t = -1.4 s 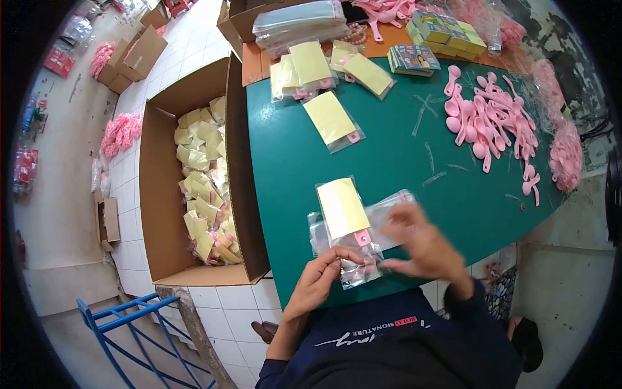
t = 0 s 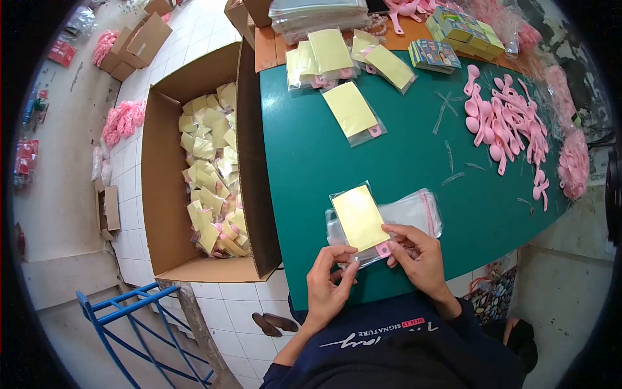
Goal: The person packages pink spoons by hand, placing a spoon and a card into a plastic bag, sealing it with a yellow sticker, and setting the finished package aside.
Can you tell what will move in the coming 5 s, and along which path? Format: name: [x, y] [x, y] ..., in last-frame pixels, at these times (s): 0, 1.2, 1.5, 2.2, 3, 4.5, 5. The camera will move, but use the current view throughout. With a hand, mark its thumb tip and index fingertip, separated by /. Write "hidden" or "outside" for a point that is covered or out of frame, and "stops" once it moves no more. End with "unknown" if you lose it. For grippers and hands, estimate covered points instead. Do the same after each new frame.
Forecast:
packaged pink spoon with yellow card: [361, 221] [354, 62] stops
pile of pink spoons: [503, 122] [521, 123] [517, 125] [490, 147] [492, 129] [505, 129] [505, 129]
left hand: [356, 264]/[351, 251] [308, 273]/[305, 262] [308, 273]/[306, 262] [304, 270]/[304, 258] [298, 273]/[303, 261] [296, 278]/[303, 271] [396, 211]/[395, 189]
right hand: [391, 245]/[386, 228] [482, 115]/[484, 101] [469, 103]/[467, 92] [517, 87]/[519, 81] [520, 170]/[519, 149] [455, 205]/[468, 195] [490, 193]/[496, 186]

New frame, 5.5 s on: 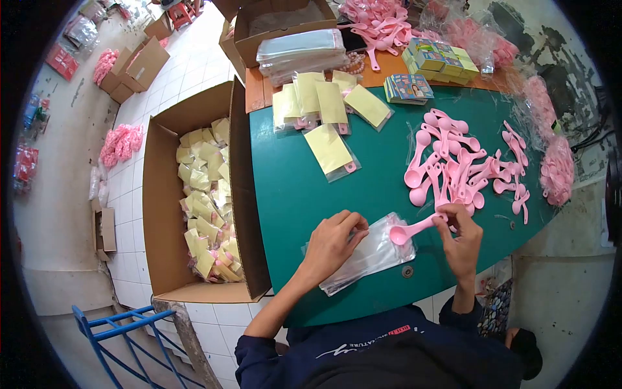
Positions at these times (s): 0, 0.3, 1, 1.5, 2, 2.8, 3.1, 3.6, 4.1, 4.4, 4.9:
pink plastic spoon: [416, 228] [416, 227] [401, 201] [388, 210] [368, 208] [346, 214] [352, 214] [360, 219] [375, 241] [366, 260] [364, 258]
clear plastic bag: [367, 251] [363, 222] [359, 216] [371, 218] [370, 205] [350, 201] [358, 197] [372, 207] [378, 233] [369, 251] [340, 245]
picture card with yellow back: hidden hidden hidden hidden [409, 82] [405, 90] [388, 178] [392, 203] [384, 231] [364, 246] [334, 239]
left hand: [365, 234]/[360, 226] [361, 225]/[358, 210] [364, 221]/[356, 191] [375, 217]/[373, 188] [349, 194]/[374, 192] [330, 176]/[349, 174] [342, 178]/[356, 179] [356, 194]/[368, 189] [363, 238]/[351, 189] [335, 257]/[327, 216] [333, 274]/[316, 244]
right hand: [439, 218]/[443, 210] [437, 214]/[439, 206] [433, 185]/[432, 173] [409, 193]/[415, 182] [487, 144]/[478, 138] [421, 88]/[424, 80] [415, 169]/[418, 157] [418, 188]/[423, 178] [390, 233]/[391, 221] [391, 249]/[401, 245] [368, 285]/[356, 262]

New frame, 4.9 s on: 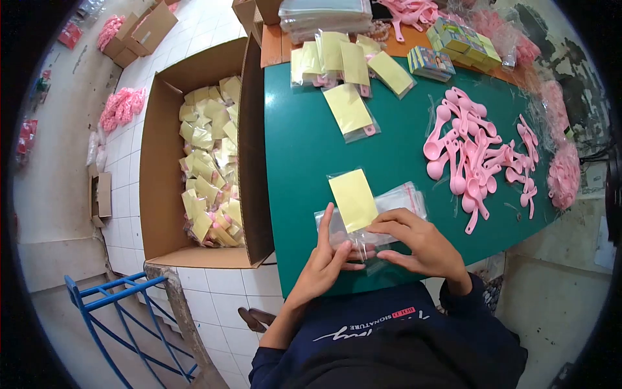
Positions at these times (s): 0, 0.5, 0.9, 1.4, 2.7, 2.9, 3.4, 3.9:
pink plastic spoon: [378, 227] [375, 226] [373, 230] [368, 233] [380, 235] [379, 237] [390, 157] [362, 113]
clear plastic bag: [356, 209] [355, 209] [354, 208] [355, 209] [360, 210] [360, 212] [366, 135] [352, 87]
picture card with yellow back: [354, 200] [353, 202] [355, 201] [357, 202] [359, 205] [359, 206] [366, 129] [352, 83]
left hand: [346, 241]/[328, 207] [348, 268]/[336, 234] [350, 253]/[340, 220] [347, 251]/[356, 242] [354, 247]/[345, 235] [351, 246]/[343, 234] [357, 172]/[348, 138] [389, 204]/[390, 191]
right hand: [384, 255]/[375, 228] [368, 278]/[366, 265] [367, 283]/[367, 275] [516, 148]/[517, 132] [389, 228]/[390, 226] [390, 228]/[389, 223] [411, 160]/[406, 140] [458, 141]/[457, 127]

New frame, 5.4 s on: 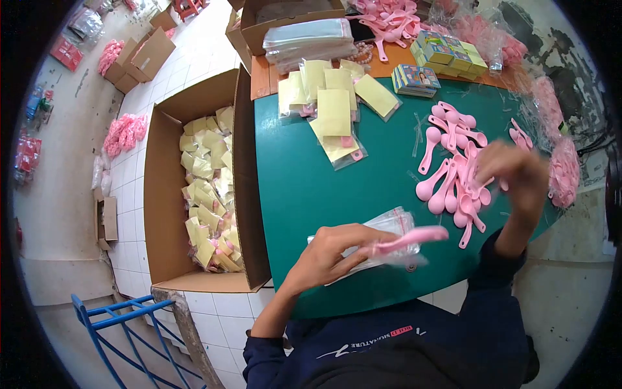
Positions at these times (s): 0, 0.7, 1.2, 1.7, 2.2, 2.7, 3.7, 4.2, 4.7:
pink plastic spoon: [406, 240] [339, 238] [397, 271] [357, 216] [359, 218] [365, 212] [357, 204] [363, 213] [355, 195]
clear plastic bag: [389, 251] [350, 256] [399, 284] [349, 209] [351, 208] [365, 202] [360, 194] [364, 203] [357, 184]
picture card with yellow back: hidden [418, 77] [417, 76] [421, 110] [422, 180] [408, 180] [396, 180] [371, 196] [354, 181]
left hand: [378, 251]/[387, 239] [335, 244]/[371, 248] [378, 264]/[407, 253] [325, 201]/[353, 201] [340, 196]/[356, 198] [352, 185]/[361, 187] [349, 186]/[356, 185] [359, 198]/[365, 178] [338, 198]/[313, 142]
right hand: [488, 173]/[481, 163] [473, 76]/[466, 72] [433, 74]/[439, 77] [445, 102]/[439, 88] [441, 174]/[437, 158] [431, 170]/[423, 160] [423, 167]/[415, 160] [394, 197]/[380, 184] [385, 182]/[393, 171]

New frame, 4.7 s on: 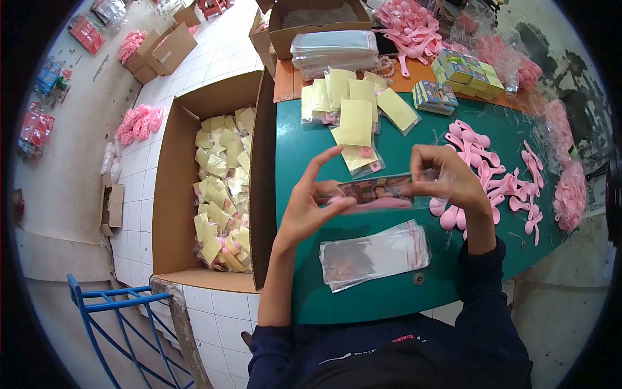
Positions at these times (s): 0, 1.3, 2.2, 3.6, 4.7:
pink plastic spoon: [374, 203] [368, 242] [364, 251] [368, 250] [373, 266]
clear plastic bag: [377, 193] [351, 223] [350, 230] [351, 231] [352, 245]
picture card with yellow back: [375, 189] [350, 216] [350, 223] [349, 224] [351, 240]
left hand: [357, 205]/[337, 149] [344, 283]/[328, 250] [346, 280]/[344, 258] [350, 282]/[362, 271] [352, 280]/[348, 277]
right hand: [404, 192]/[412, 183] [362, 288]/[359, 274] [374, 291]/[375, 278] [380, 274]/[384, 246] [380, 264]/[381, 263]

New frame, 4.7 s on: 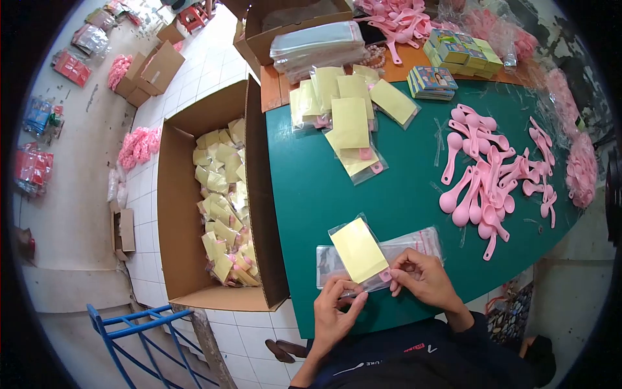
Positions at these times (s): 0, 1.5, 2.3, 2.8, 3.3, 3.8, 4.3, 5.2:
pink plastic spoon: [385, 275] [348, 164] stops
clear plastic bag: [361, 255] [328, 145] stops
picture card with yellow back: [359, 250] [326, 141] stops
pink plastic spoon: hidden [464, 203] [443, 255] [447, 224] [417, 238] [378, 246] [364, 250] [390, 254]
clear plastic bag: hidden [394, 259] [380, 262] [383, 242] [397, 243] [381, 251] [372, 231] [400, 240]
picture card with yellow back: hidden hidden hidden hidden hidden [430, 73] [434, 76] [411, 241]
left hand: [364, 293]/[359, 290] [386, 256]/[391, 238] [389, 258]/[389, 245] [383, 248]/[373, 228] [390, 238]/[395, 222] [369, 227]/[389, 230] [350, 217]/[376, 220] [403, 228]/[401, 198]
right hand: [391, 275]/[392, 273] [484, 186]/[476, 172] [455, 236]/[460, 227] [482, 212]/[490, 198] [436, 220]/[445, 201] [432, 244]/[405, 209] [445, 68]/[451, 67] [422, 238]/[421, 219]

